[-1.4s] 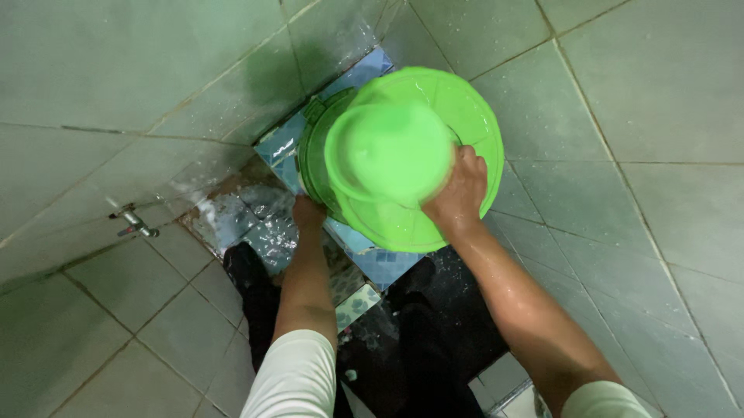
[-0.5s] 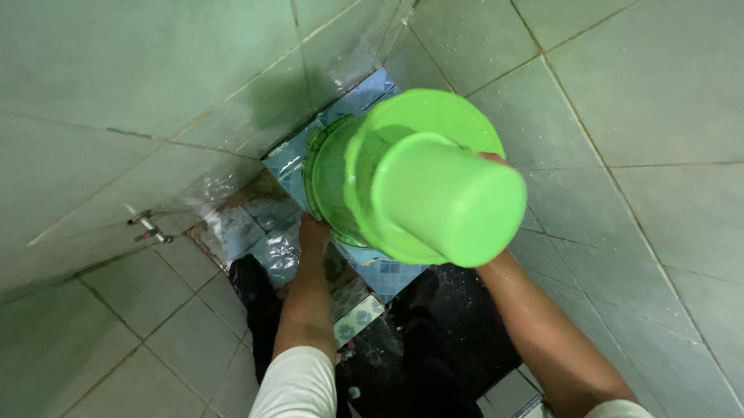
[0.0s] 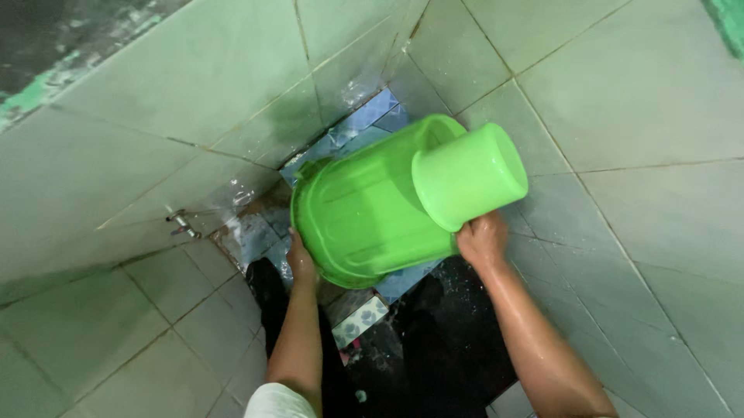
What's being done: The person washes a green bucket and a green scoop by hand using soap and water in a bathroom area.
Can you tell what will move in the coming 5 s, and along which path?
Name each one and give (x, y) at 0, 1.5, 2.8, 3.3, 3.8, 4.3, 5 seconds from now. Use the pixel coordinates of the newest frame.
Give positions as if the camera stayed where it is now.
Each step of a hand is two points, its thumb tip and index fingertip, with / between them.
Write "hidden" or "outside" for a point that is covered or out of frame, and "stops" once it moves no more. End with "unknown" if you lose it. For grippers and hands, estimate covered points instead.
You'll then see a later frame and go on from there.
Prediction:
large green bucket: (374, 207) (405, 166) (342, 241) stops
green water scoop: (470, 178) (501, 194) (212, 237) (217, 242) (221, 238) stops
left hand: (291, 228)/(308, 224) (412, 264)/(419, 259) (186, 244)/(165, 230) (185, 225)/(189, 228) (184, 236)/(181, 244) (182, 233)/(186, 234) (178, 233)/(182, 233)
right hand: (461, 214)/(461, 204) (495, 241)/(507, 228) (236, 258)/(245, 261) (240, 262)/(252, 267) (248, 259)/(261, 261) stops

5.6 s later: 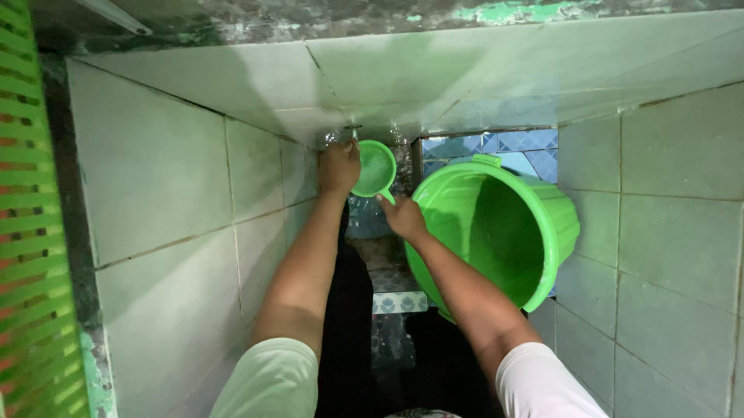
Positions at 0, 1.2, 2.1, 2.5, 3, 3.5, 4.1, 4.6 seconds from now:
large green bucket: (491, 237) (491, 237) (504, 264) (529, 289) (542, 274) stops
green water scoop: (371, 170) (371, 175) (542, 213) (675, 296) (609, 344) (525, 250) (641, 268) (629, 251)
left hand: (357, 144)/(355, 147) (350, 146)/(352, 134) (454, 162)/(471, 166) (566, 234)/(579, 243) (522, 292)/(521, 311) (428, 208)/(440, 207) (488, 236)/(487, 230) (521, 208)/(527, 203)
right hand: (379, 197)/(389, 205) (385, 205)/(396, 214) (530, 275)/(545, 288) (660, 374)/(679, 386) outside (535, 324)/(554, 331) (619, 339)/(625, 338) (588, 309)/(615, 293)

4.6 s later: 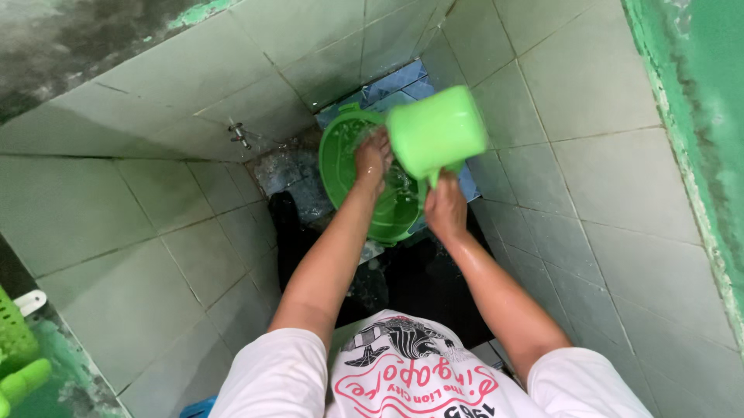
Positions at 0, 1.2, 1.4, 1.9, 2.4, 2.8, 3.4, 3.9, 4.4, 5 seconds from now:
large green bucket: (378, 176) (391, 169) (390, 162) (364, 151) (360, 152) (394, 162) (396, 162) (397, 158) (394, 161) (391, 169)
green water scoop: (435, 132) (498, 111) (500, 129) (467, 122) (457, 136) (491, 151) (466, 140) (467, 137) (465, 138) (466, 146)
left hand: (378, 136)/(386, 131) (321, 177)/(318, 180) (342, 160)/(335, 164) (414, 187)/(402, 185) (405, 214)/(410, 195) (429, 215)/(429, 186) (451, 206)/(456, 182) (449, 208)/(453, 182) (451, 198)/(457, 178) (457, 208)/(454, 198)
right hand: (430, 187)/(439, 166) (469, 166)/(473, 158) (465, 179)/(468, 175) (429, 161)/(435, 159) (418, 178)/(418, 180) (461, 191)/(472, 176) (475, 180)/(486, 156) (475, 177)/(485, 151) (471, 176)/(479, 161) (473, 186)/(481, 177)

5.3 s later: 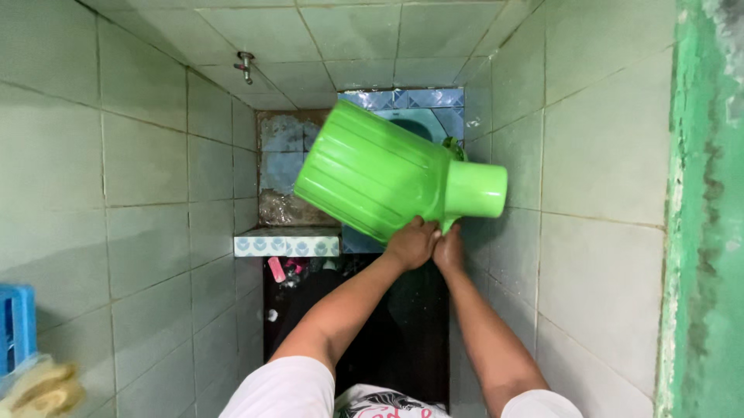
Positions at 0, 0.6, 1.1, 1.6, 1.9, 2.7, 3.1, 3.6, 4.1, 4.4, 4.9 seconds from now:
large green bucket: (374, 174) (312, 172) (272, 144) (274, 152) (268, 143) stops
green water scoop: (473, 190) (395, 151) (350, 155) (327, 156) (319, 164) (290, 121) (294, 108) (298, 113) (267, 120) (258, 108) (254, 101)
left hand: (437, 236)/(434, 227) (319, 197)/(305, 198) (257, 190)/(249, 183) (251, 206)/(228, 202) (239, 192)/(225, 193) (236, 79)/(229, 63) (245, 69)/(245, 69) (241, 68)/(246, 71) (261, 132)/(259, 136) (251, 135)/(269, 148) (277, 195)/(280, 205)
right hand: (436, 227)/(446, 221) (356, 202)/(357, 197) (322, 200)/(326, 200) (314, 200)/(320, 187) (310, 206)/(319, 189) (295, 168)/(301, 158) (291, 157)/(301, 149) (292, 159)/(305, 146) (274, 144)/(283, 154) (268, 130)/(273, 145) (266, 127)/(276, 142)

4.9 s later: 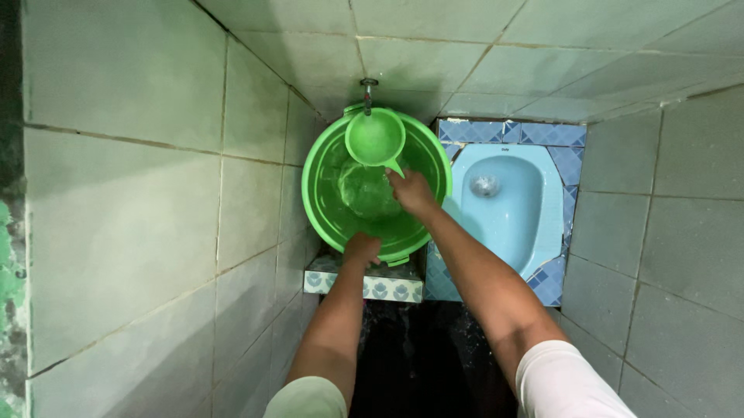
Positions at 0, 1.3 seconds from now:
left hand: (378, 241)/(378, 250) (379, 152)/(393, 172)

